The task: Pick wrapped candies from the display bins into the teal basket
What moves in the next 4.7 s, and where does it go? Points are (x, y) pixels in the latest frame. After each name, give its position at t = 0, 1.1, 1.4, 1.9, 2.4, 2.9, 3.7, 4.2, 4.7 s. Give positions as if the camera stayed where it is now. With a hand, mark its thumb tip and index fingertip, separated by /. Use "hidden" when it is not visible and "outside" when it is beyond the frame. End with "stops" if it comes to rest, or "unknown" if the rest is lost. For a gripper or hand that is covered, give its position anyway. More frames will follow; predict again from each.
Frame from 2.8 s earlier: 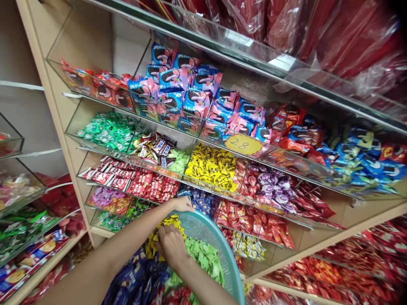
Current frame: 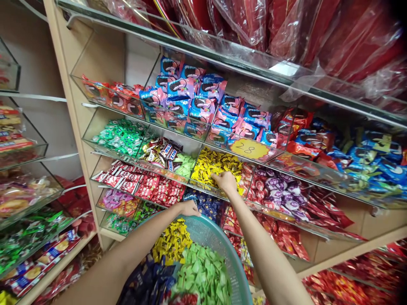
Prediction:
teal plastic basket: (188, 275) (181, 269) (183, 264) (182, 264) (182, 274) (183, 269) (182, 258) (182, 263) (182, 269)
yellow wrapped candy: hidden hidden hidden (212, 170) (193, 216) (176, 222) hidden hidden hidden
right hand: (212, 173)/(217, 180) (189, 226)/(187, 226) (213, 175)/(213, 175) (211, 171)/(212, 173) (200, 219)/(198, 218) (177, 229)/(176, 230) (188, 215)/(185, 218) (208, 179)/(208, 173) (213, 172)/(215, 170)

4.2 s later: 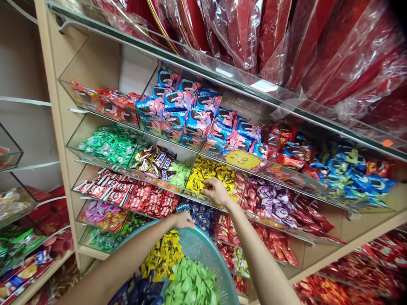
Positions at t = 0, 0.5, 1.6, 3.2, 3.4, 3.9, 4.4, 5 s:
yellow wrapped candy: hidden (208, 178) (171, 237) hidden hidden hidden hidden hidden
yellow wrapped candy: hidden hidden hidden hidden hidden (212, 185) (190, 229) (172, 236)
right hand: (203, 189)/(203, 182) (208, 181)/(210, 179) (173, 242)/(174, 239) (205, 205)/(203, 201) (212, 184)/(215, 182) (212, 185)/(215, 189) (192, 234)/(194, 235) (173, 245)/(174, 240)

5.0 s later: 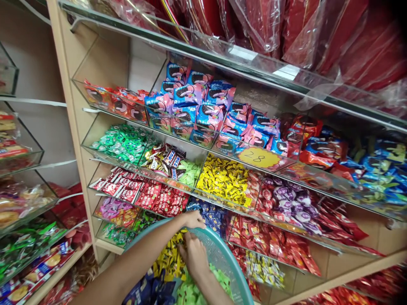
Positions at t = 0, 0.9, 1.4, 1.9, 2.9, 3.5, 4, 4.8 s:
teal plastic basket: (186, 280) (185, 279) (186, 277) (186, 273) (185, 273) (183, 272) (184, 273) (183, 264)
yellow wrapped candy: hidden hidden hidden hidden (232, 174) (227, 206) (185, 234) hidden
right hand: (183, 244)/(184, 239) (185, 246)/(181, 246) (184, 247)/(181, 241) (223, 195)/(221, 194) (236, 175)/(235, 176) (233, 213)/(231, 210) (190, 238)/(187, 243) (211, 201)/(212, 206)

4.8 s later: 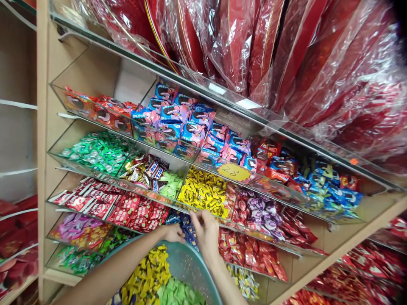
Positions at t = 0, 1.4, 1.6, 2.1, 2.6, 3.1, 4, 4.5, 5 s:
teal plastic basket: (160, 290) outside outside outside outside outside outside outside outside
right hand: (193, 215)/(193, 220) (170, 246)/(168, 252) (168, 243)/(168, 251) (166, 243)/(165, 251) (165, 245)/(165, 250) (166, 252)/(164, 256) (171, 253)/(170, 258) (207, 196)/(207, 194) (208, 197)/(207, 199)

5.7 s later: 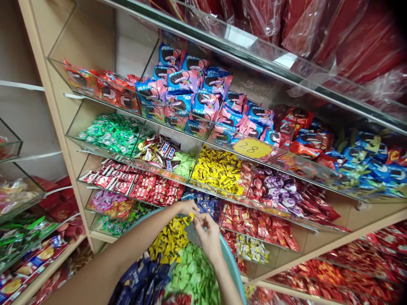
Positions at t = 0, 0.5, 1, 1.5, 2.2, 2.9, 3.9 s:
teal plastic basket: (179, 269) (179, 270) (180, 266) (182, 259) (182, 261) (179, 266) (182, 262)
yellow wrapped candy: (189, 219) (174, 223) (175, 221) hidden hidden hidden hidden
yellow wrapped candy: hidden hidden hidden hidden (212, 168) (201, 207) hidden
right hand: (196, 220)/(195, 223) (172, 229)/(170, 233) (174, 227)/(173, 226) (212, 184)/(209, 186) (213, 171)/(215, 168) (202, 214)/(202, 205) (167, 232)/(165, 226)

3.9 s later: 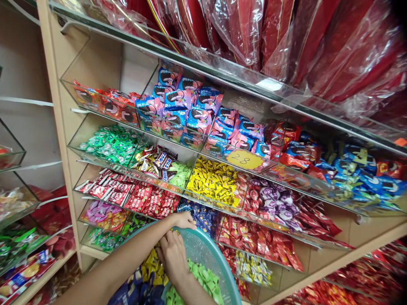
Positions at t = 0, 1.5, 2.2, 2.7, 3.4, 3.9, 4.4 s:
teal plastic basket: (176, 281) hidden (175, 281) (173, 289) (172, 290) (174, 287) (174, 282)
yellow wrapped candy: hidden hidden (211, 184) (212, 178) (170, 239) hidden hidden
right hand: (161, 246)/(159, 240) (203, 207)/(203, 208) (210, 184)/(214, 183) (213, 181)/(215, 179) (175, 252)/(169, 245) (165, 241)/(162, 231) (204, 202)/(203, 203)

